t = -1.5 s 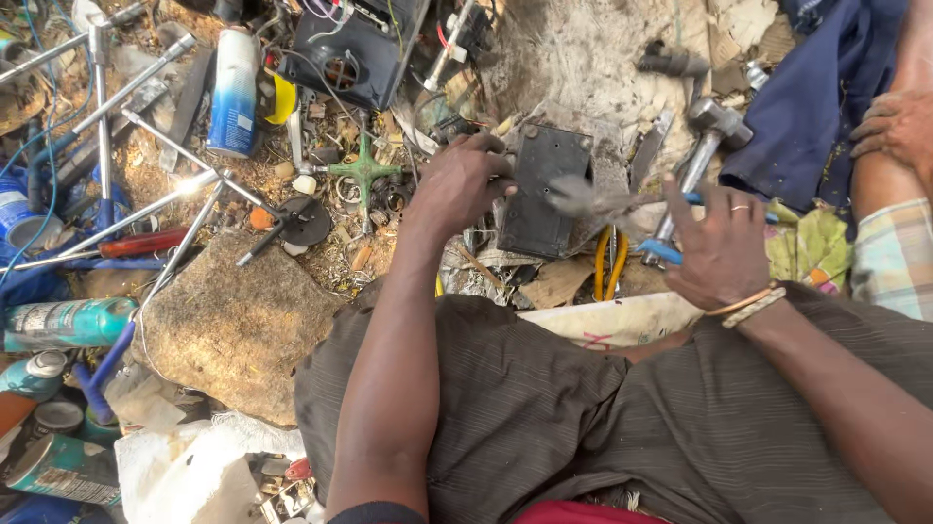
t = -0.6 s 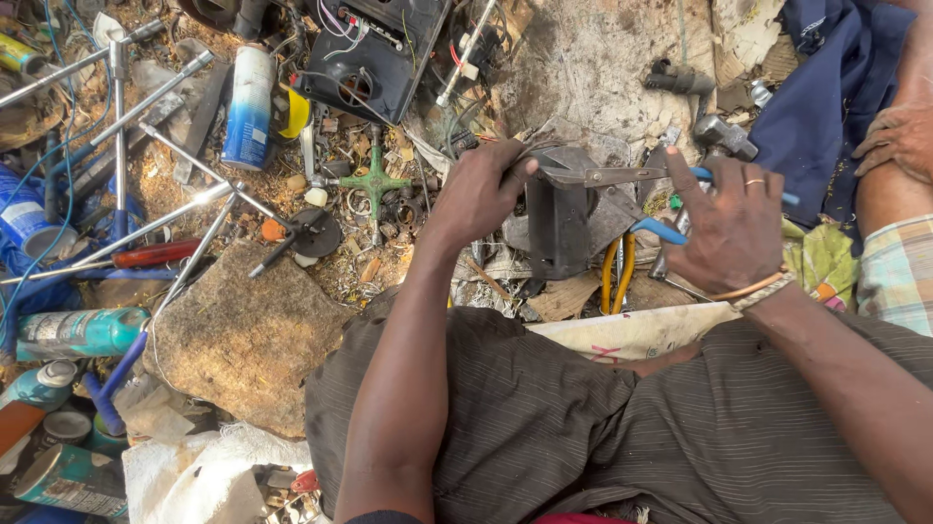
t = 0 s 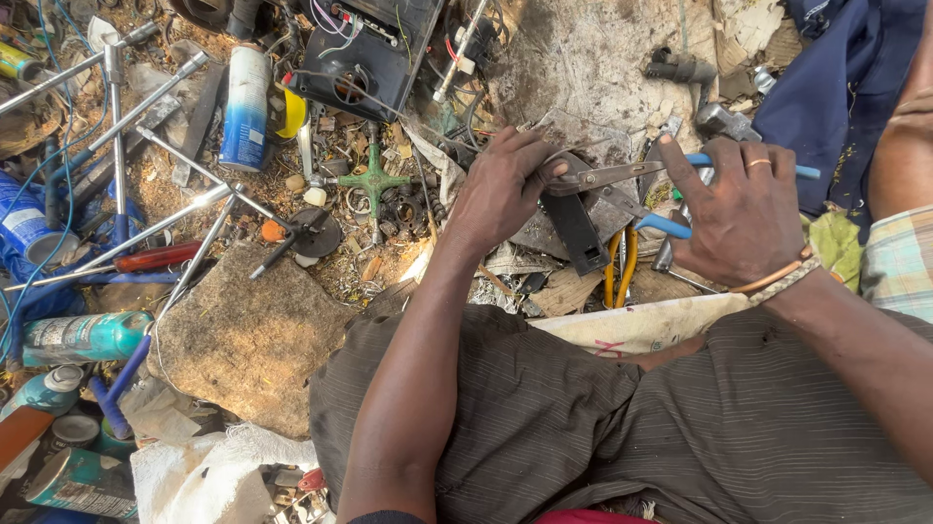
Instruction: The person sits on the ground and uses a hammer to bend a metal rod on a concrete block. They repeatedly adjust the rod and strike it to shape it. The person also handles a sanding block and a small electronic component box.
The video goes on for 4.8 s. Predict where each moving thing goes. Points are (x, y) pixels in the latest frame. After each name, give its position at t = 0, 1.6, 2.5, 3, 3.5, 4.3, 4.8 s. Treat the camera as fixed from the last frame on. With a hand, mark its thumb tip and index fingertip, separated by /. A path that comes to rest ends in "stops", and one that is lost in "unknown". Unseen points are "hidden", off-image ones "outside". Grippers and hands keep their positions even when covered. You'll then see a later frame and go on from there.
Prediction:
blue-handled metal snips: (649, 179) (708, 198) stops
black plastic box with circuit board: (569, 215) (569, 198) (569, 198) (569, 198) (569, 198) (569, 198) (584, 185)
short black cable: (423, 130) (688, 255) (690, 275) (528, 334) outside hidden hidden
left hand: (562, 163)/(551, 151) (680, 280)/(651, 274) (681, 287)/(654, 265) (477, 361)/(468, 343) outside (298, 336)/(280, 317) (569, 212)/(531, 131)

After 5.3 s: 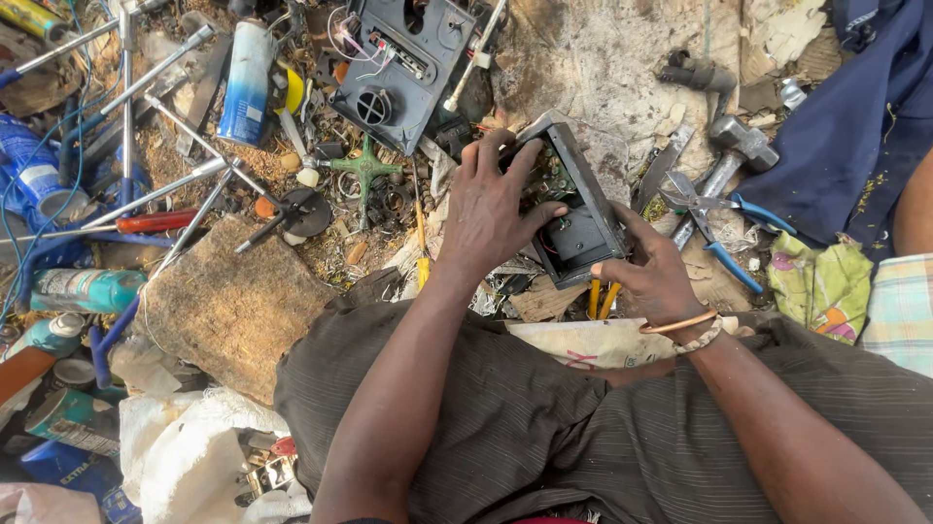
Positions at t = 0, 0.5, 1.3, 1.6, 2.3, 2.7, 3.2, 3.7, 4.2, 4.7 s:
blue-handled metal snips: (707, 215) (707, 215) (707, 215) (707, 215) (707, 215) (707, 215) (710, 207) (694, 209) (679, 209) (700, 240)
black plastic box with circuit board: (567, 207) (570, 217) (575, 230) (573, 227) (579, 218) (571, 214) (578, 212) (574, 216) (562, 213) (550, 205)
left hand: (560, 216)/(535, 143) (555, 218)/(526, 161) (559, 230)/(547, 187) (554, 226)/(540, 194) (561, 201)/(556, 183) (562, 229)/(558, 203) (566, 228)/(559, 187) (558, 236)/(553, 221) (536, 227)/(533, 213) (527, 216)/(503, 162)
right hand: (594, 271)/(608, 208) (597, 261)/(606, 211) (591, 234)/(614, 212) (596, 231)/(616, 212) (616, 204)/(630, 202) (611, 204)/(633, 190) (679, 227)/(725, 169) (705, 255)/(728, 173) (687, 260)/(700, 197) (764, 335)/(786, 300)

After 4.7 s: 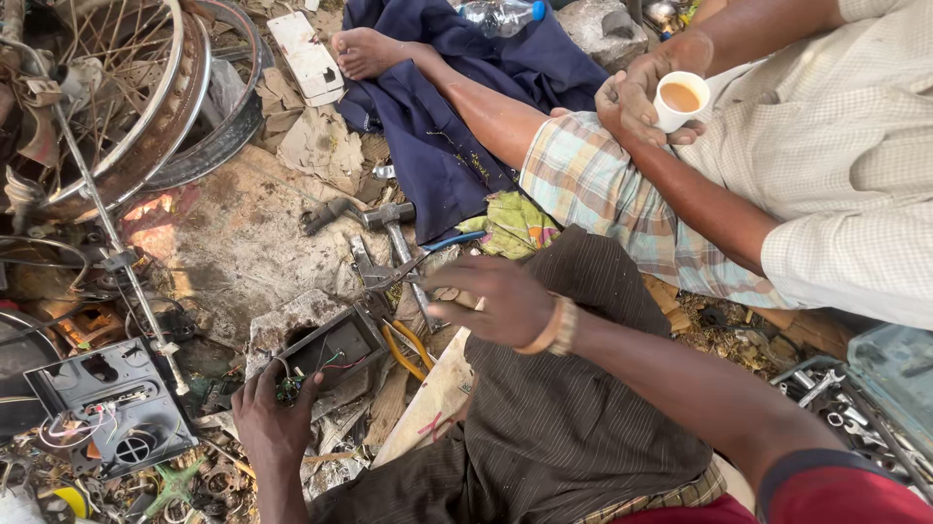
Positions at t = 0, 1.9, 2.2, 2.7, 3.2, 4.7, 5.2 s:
small white tea cup: (679, 100) hidden (298, 257) (287, 298) (291, 301) hidden (269, 307)
left hand: (321, 377)/(274, 365) (217, 388)/(210, 384) (293, 364)/(273, 355) (185, 392)/(197, 382) (179, 393)/(195, 380) outside outside

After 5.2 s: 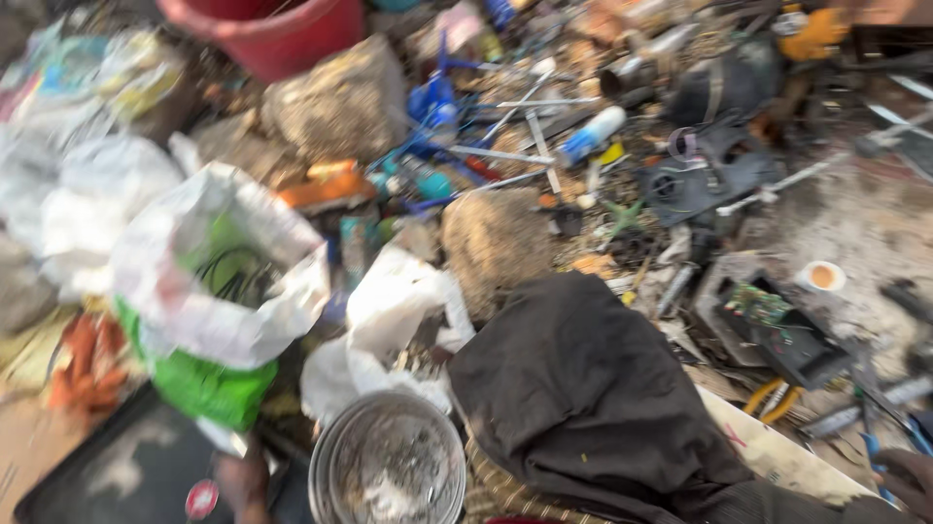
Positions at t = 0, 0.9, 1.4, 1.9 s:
stainless steel bottle: (226, 434) outside outside outside
left hand: (252, 412)/(223, 429) (772, 498)/(767, 400) outside outside
right hand: (843, 472)/(840, 451) (766, 467)/(816, 408) outside/(810, 490) outside

